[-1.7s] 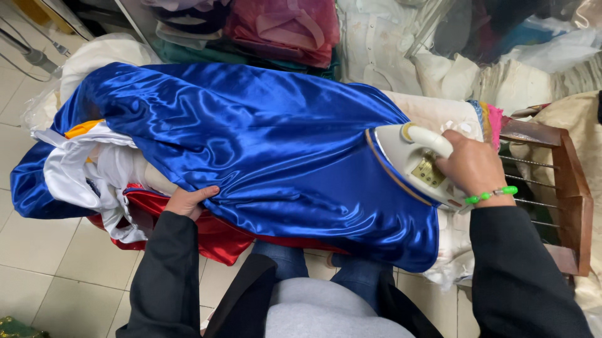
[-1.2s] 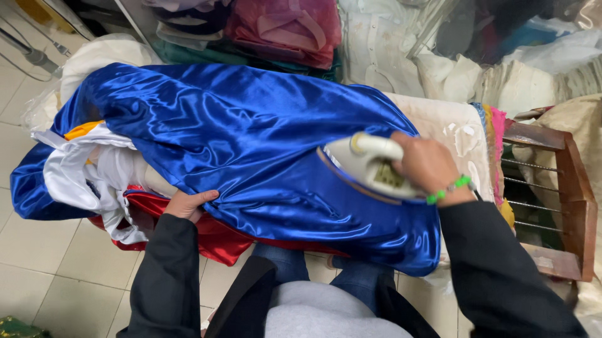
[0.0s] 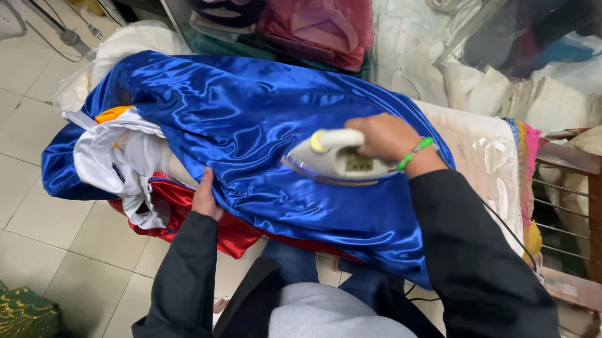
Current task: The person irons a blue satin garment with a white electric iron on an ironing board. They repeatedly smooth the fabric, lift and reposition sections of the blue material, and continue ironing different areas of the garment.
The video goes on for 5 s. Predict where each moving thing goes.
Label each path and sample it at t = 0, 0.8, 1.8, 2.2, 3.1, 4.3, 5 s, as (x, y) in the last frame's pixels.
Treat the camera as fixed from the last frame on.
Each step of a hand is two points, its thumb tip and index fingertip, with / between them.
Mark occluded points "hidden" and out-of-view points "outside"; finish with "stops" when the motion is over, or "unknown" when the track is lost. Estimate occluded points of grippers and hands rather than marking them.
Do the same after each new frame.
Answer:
white electric iron: (337, 160) (275, 144) (350, 112) (367, 210) (404, 208) (351, 190) (346, 210)
blue satin garment: (263, 150) (245, 156) (248, 159) (254, 156) (265, 151) (253, 152) (255, 150)
left hand: (209, 165)/(220, 160) (202, 183)/(201, 176) (211, 168)/(207, 161) (228, 171)/(223, 169) (220, 179)/(218, 169) stops
right hand: (360, 151)/(346, 131) (291, 132)/(281, 116) (364, 102)/(367, 90) (393, 208)/(383, 184) (435, 208)/(429, 198) (381, 184)/(375, 169) (377, 207)/(362, 187)

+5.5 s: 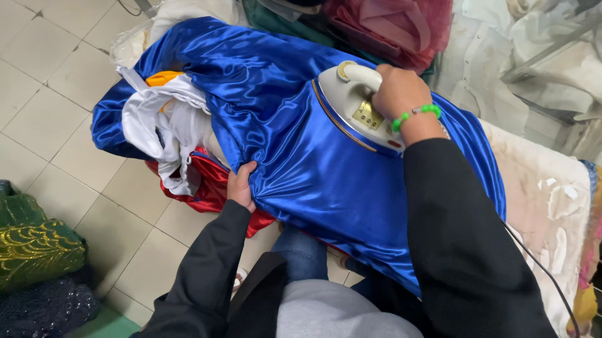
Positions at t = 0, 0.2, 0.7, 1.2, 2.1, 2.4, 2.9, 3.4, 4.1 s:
white electric iron: (357, 106) (352, 132) (360, 166) (370, 164) (456, 142) (393, 227) (356, 115) (352, 162) (351, 217)
right hand: (380, 95)/(379, 85) (375, 122)/(373, 109) (389, 160)/(381, 142) (397, 157)/(392, 142) (480, 143)/(484, 127) (431, 233)/(423, 220) (380, 104)/(379, 91) (378, 156)/(373, 138) (387, 218)/(371, 199)

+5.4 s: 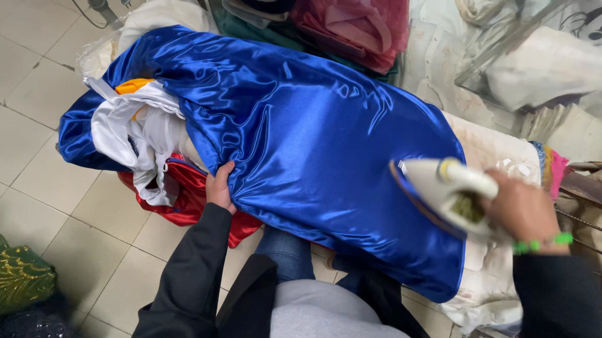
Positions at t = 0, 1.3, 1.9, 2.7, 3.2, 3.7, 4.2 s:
white electric iron: (450, 197) hidden outside (595, 251) stops
blue satin garment: (268, 143) (272, 143) (279, 144) (301, 143) (288, 142) (279, 142) (280, 135)
left hand: (231, 163)/(230, 155) (233, 157)/(229, 153) (229, 156)/(224, 151) (223, 149)/(218, 140) (178, 80)/(178, 85) (188, 96)/(182, 97) (199, 54)/(195, 54)

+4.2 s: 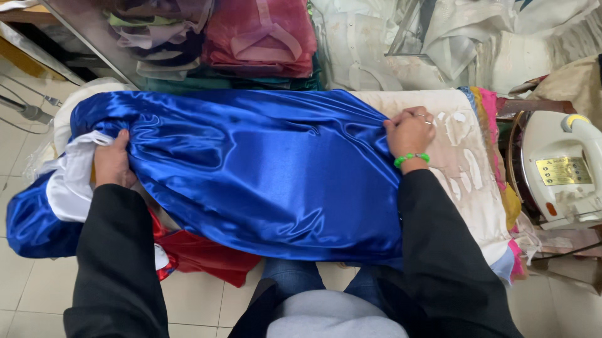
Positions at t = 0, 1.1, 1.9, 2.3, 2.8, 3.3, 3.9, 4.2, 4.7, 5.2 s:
blue satin garment: (230, 174) (244, 172) (242, 178) (243, 179) (234, 180) (237, 181) (248, 177) stops
left hand: (126, 131)/(125, 132) (120, 137)/(113, 133) (128, 145)/(130, 139) (138, 163)/(133, 153) (141, 169)/(139, 162) (150, 159)/(147, 153) (171, 191)/(160, 167) (169, 215)/(127, 204) (321, 239)/(325, 238) (356, 271)/(361, 240)
right hand: (386, 122)/(396, 122) (456, 148)/(461, 152) (466, 256)/(461, 224) (413, 124)/(420, 109) (372, 94)/(373, 96) (369, 97)/(383, 98) (427, 111)/(442, 104) (437, 116)/(448, 110) (446, 144)/(445, 130) (451, 160)/(441, 143)

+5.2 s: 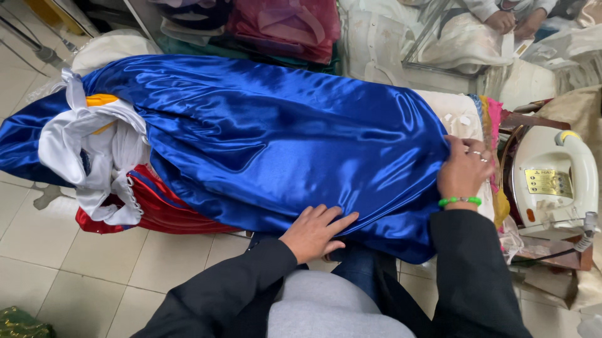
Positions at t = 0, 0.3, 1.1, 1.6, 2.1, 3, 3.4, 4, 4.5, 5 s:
blue satin garment: (254, 150) (252, 146) (252, 147) (269, 147) (273, 146) (253, 148) stops
left hand: (344, 245)/(354, 216) (352, 237)/(352, 213) (343, 241)/(340, 221) (342, 249)/(361, 216) (345, 250)/(359, 215) (30, 195)/(31, 202) (50, 193)/(47, 193) (342, 261)/(358, 218) (339, 258)/(358, 220) (339, 256)/(360, 218)
right hand: (449, 157)/(443, 139) (407, 196)/(423, 171) (452, 253)/(457, 230) (442, 257)/(452, 237) (389, 312)/(397, 309) (394, 328)/(398, 325) (402, 319)/(403, 318) (600, 244)/(593, 236) (562, 164)/(583, 137) (555, 166)/(567, 172)

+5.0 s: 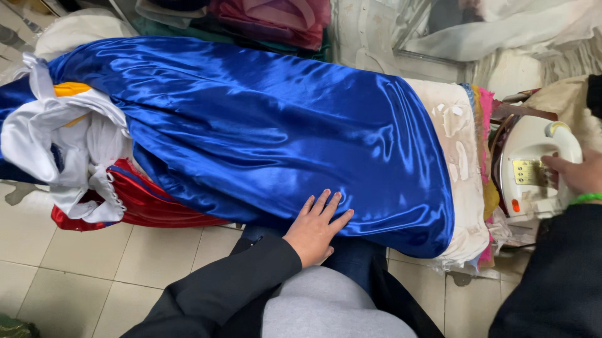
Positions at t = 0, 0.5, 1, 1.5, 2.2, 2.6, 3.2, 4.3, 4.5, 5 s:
white electric iron: (536, 169) (449, 175) (422, 143) (405, 158) (380, 190) (375, 107) (364, 168) (282, 101) (287, 129) (249, 108)
blue satin garment: (245, 139) (248, 139) (244, 138) (241, 140) (242, 141) (238, 137) (241, 142) (230, 141) (224, 143) (227, 147)
left hand: (332, 249)/(353, 211) (330, 240)/(356, 213) (317, 227)/(332, 222) (331, 239)/(338, 231) (330, 231)/(335, 239) (335, 234)/(338, 234) (335, 247)/(342, 221) (329, 247)/(341, 217) stops
right hand: (542, 156)/(552, 161) (467, 170)/(480, 151) (437, 130)/(447, 117) (424, 149)/(438, 142) (403, 181)/(411, 175) (390, 91)/(398, 89) (387, 158)/(390, 150) (297, 83)/(296, 77) (304, 114)/(299, 109) (267, 91)/(263, 84)

